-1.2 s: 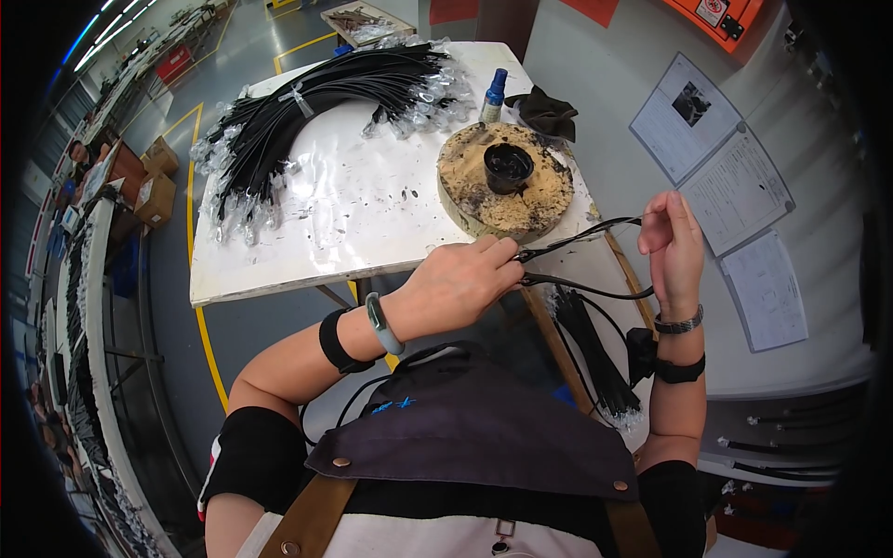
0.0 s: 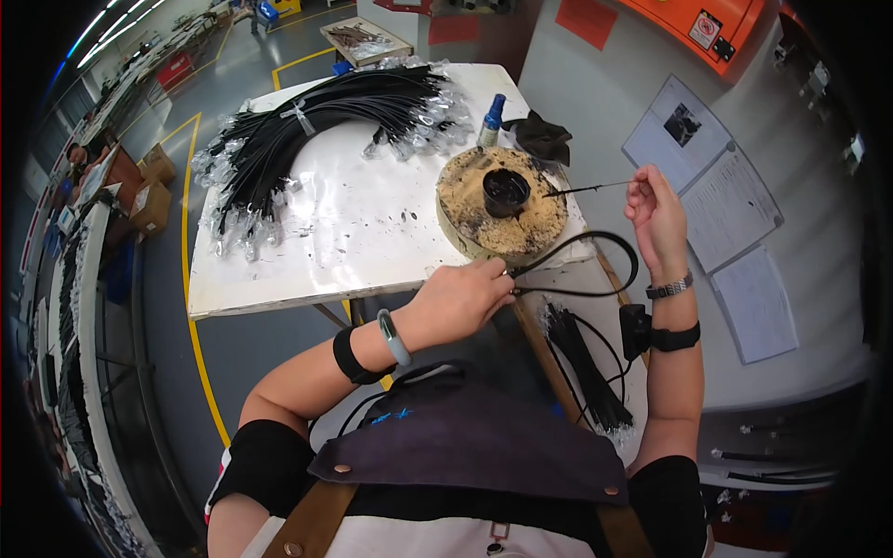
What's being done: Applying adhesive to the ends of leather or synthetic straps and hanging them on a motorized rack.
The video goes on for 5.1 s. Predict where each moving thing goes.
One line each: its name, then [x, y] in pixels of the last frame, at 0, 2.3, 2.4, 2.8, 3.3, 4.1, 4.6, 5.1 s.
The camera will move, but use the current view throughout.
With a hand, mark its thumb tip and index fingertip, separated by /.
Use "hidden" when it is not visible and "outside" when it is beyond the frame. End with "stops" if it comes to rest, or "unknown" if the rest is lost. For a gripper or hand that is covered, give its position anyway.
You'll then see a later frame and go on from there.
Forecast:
black strap with wrapped metal clasps: [633, 254] [655, 246] [655, 245] [590, 301] [621, 269] hidden hidden hidden
thin metal applicator rod: [593, 187] [600, 275] [599, 273] [557, 175] [572, 180] [572, 228] [571, 259] [572, 251]
left hand: [509, 301]/[496, 293] [528, 295]/[516, 289] [527, 295]/[515, 289] [498, 329]/[476, 342] [481, 293]/[466, 317] unknown
right hand: [654, 169]/[638, 177] [687, 254]/[664, 262] [688, 253]/[665, 261] [608, 158]/[588, 166] [633, 158]/[616, 166] unknown

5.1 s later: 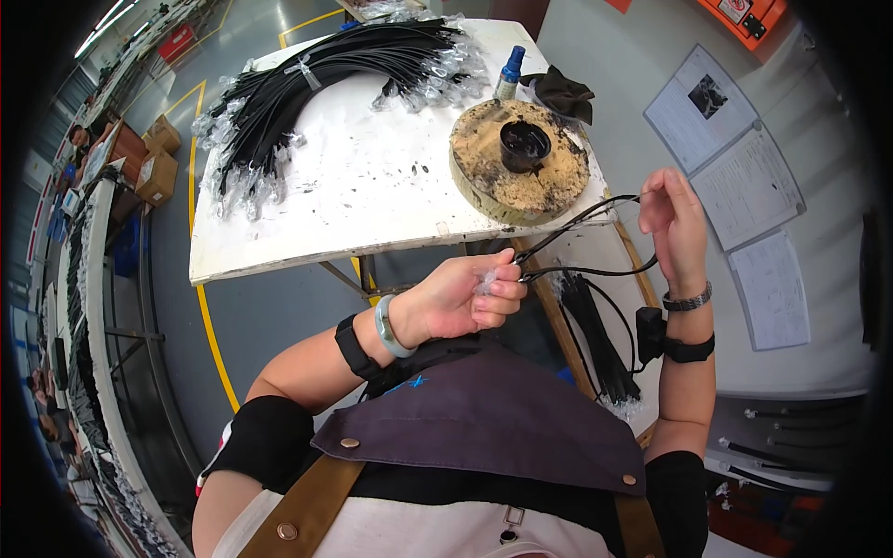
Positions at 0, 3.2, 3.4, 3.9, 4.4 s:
black strap with wrapped metal clasps: hidden [655, 193] [654, 192] [652, 191] [637, 210]
thin metal applicator rod: [594, 215] [611, 241] [611, 241] [609, 239] [575, 132]
right hand: [674, 172]/[653, 185] [683, 208]/[660, 223] [683, 208]/[660, 223] [681, 207]/[660, 221] [628, 114]/[609, 121]

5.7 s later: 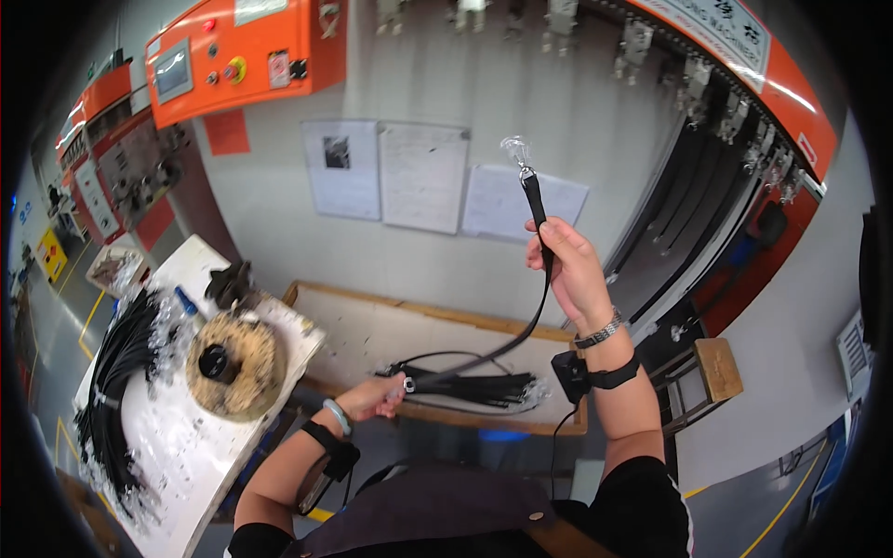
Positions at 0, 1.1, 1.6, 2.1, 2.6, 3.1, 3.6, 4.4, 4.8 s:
black strap with wrapped metal clasps: [532, 328] [618, 257] [656, 232] [669, 233] [677, 227] [677, 224] hidden hidden hidden
left hand: [402, 373]/[400, 395] [636, 200]/[631, 202] [685, 176]/[678, 178] [700, 169]/[692, 170] [704, 166]/[698, 167] [706, 168]/[699, 168] [594, 216]/[592, 224] [92, 429]/[92, 429] [83, 421]/[82, 421]
right hand: [547, 225]/[528, 229] [689, 205]/[688, 193] [736, 98]/[725, 103] [734, 94]/[727, 107] [731, 113]/[724, 110] [734, 128]/[742, 109] [639, 274]/[637, 279] [326, 336]/[324, 338] [291, 358]/[292, 356]

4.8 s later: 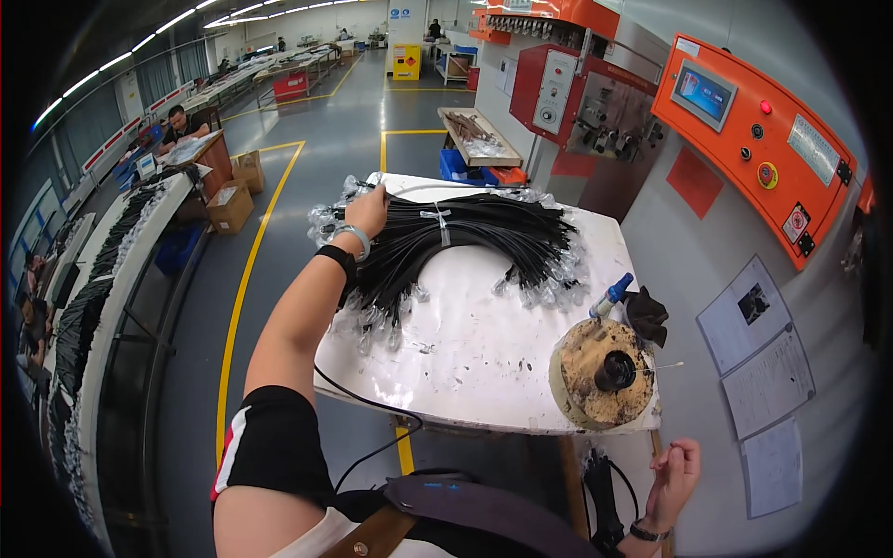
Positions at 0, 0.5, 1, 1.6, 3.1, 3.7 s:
black strap with wrapped metal clasps: [446, 186] [395, 83] [572, 447] [653, 447] [710, 449] [653, 447]
left hand: [385, 200]/[382, 197] [304, 74]/[324, 70] [517, 464]/[518, 450] [602, 452]/[603, 440] [611, 485]/[606, 480] [557, 477]/[553, 469]
right hand: [678, 447]/[675, 444] [613, 430]/[611, 424] [614, 473]/[588, 477] [676, 483]/[671, 485] [710, 453]/[704, 444] [683, 342]/[666, 350]

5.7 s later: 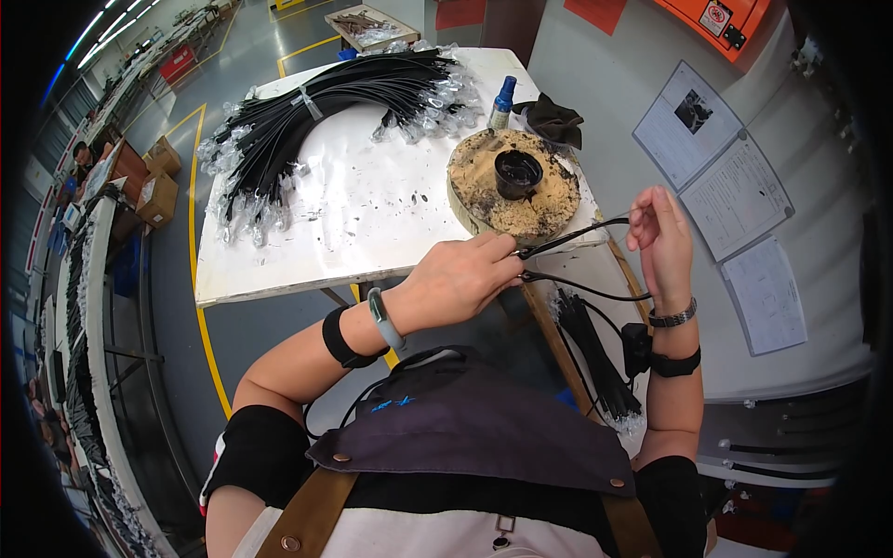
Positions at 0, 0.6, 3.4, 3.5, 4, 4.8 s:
black strap with wrapped metal clasps: [628, 220] [650, 280] [664, 222] [663, 221] [611, 275] [623, 268]
thin metal applicator rod: [586, 232] [601, 213] [611, 256] [612, 255] [573, 158] [566, 228]
left hand: [516, 283]/[504, 275] [508, 283]/[505, 270] [529, 270]/[520, 265] [528, 269]/[519, 264] [495, 284]/[492, 310] [494, 264]/[482, 279]
right hand: [662, 189]/[642, 205] [680, 181]/[657, 192] [698, 240]/[674, 247] [697, 240]/[673, 247] [630, 136]/[609, 146] [639, 177]/[621, 195]

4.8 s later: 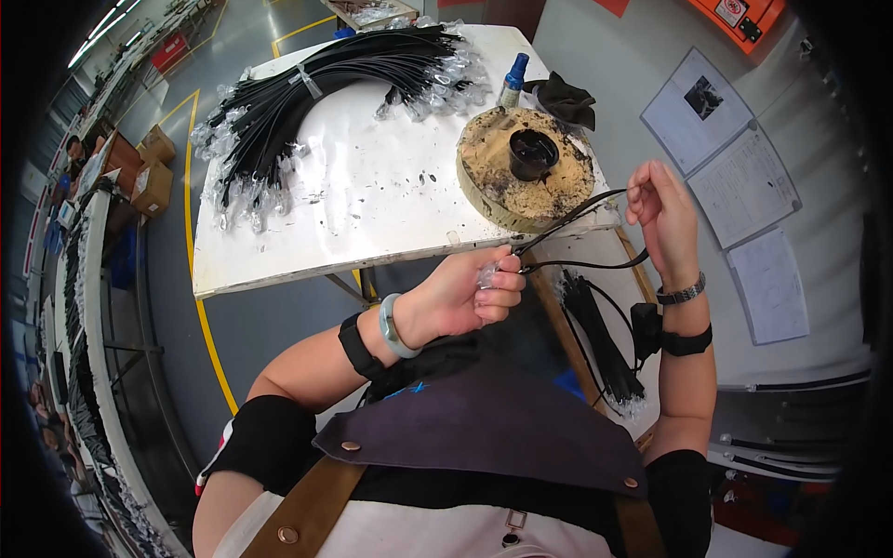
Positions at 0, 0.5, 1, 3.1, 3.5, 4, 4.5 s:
black strap with wrapped metal clasps: [642, 257] [635, 267] [639, 262] [657, 185] [659, 188] hidden hidden
thin metal applicator rod: [586, 213] [582, 217] [585, 216] [592, 241] [598, 240] stops
right hand: [659, 163]/[641, 182] [647, 173]/[627, 192] [649, 173]/[629, 193] [668, 211]/[647, 224] unknown

